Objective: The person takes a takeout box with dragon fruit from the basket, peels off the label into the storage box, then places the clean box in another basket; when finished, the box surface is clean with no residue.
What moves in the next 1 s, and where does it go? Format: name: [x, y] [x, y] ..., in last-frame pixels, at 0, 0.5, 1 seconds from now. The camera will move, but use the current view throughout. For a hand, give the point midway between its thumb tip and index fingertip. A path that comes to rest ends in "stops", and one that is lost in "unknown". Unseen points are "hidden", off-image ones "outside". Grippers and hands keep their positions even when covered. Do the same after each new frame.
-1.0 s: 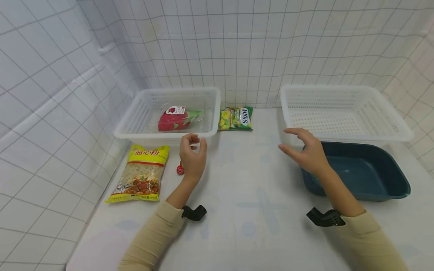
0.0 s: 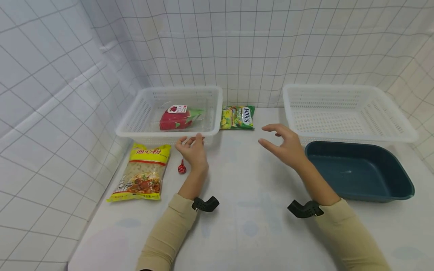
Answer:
right hand: [254, 135] [236, 122] [215, 111]

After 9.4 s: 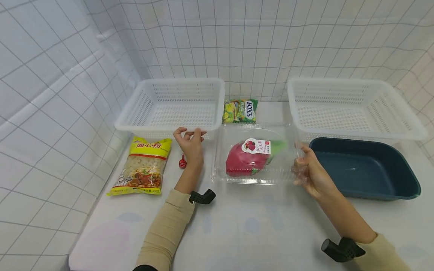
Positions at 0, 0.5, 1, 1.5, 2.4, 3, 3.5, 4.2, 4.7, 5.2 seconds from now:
clear takeout box with dragon fruit: [256, 154] [253, 160] [254, 160] [254, 162] stops
white and red dragon fruit label: [256, 146] [253, 154] [255, 154] [254, 156] stops
left hand: [185, 128] [185, 128] [185, 128] [185, 128] [185, 128] [197, 129] [208, 141] [212, 155] stops
right hand: [289, 153] [284, 160] [284, 162] [284, 164] [284, 166] [284, 165] [282, 154] [259, 155] stops

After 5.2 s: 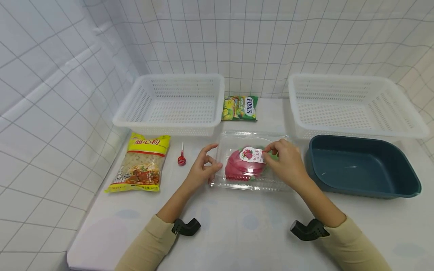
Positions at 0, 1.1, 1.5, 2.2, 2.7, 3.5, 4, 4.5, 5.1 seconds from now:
white and red dragon fruit label: [252, 155] [253, 155] [253, 155] [256, 152] [274, 151] [314, 155] [328, 160] [332, 167] [330, 174]
right hand: [258, 154] [255, 151] [256, 150] [262, 146] [282, 144] [322, 150] [336, 154] [340, 160] [335, 166]

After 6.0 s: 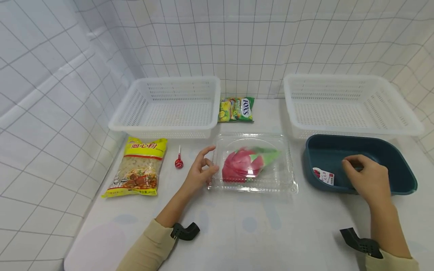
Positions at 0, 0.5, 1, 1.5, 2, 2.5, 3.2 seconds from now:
clear takeout box with dragon fruit: [252, 163] [252, 163] [252, 162] [252, 161] [252, 159] [256, 144] [279, 106]
left hand: [209, 157] [211, 158] [211, 157] [212, 157] [213, 154] [211, 136] [228, 95]
right hand: [338, 161] [361, 151] [383, 134] [378, 129] stops

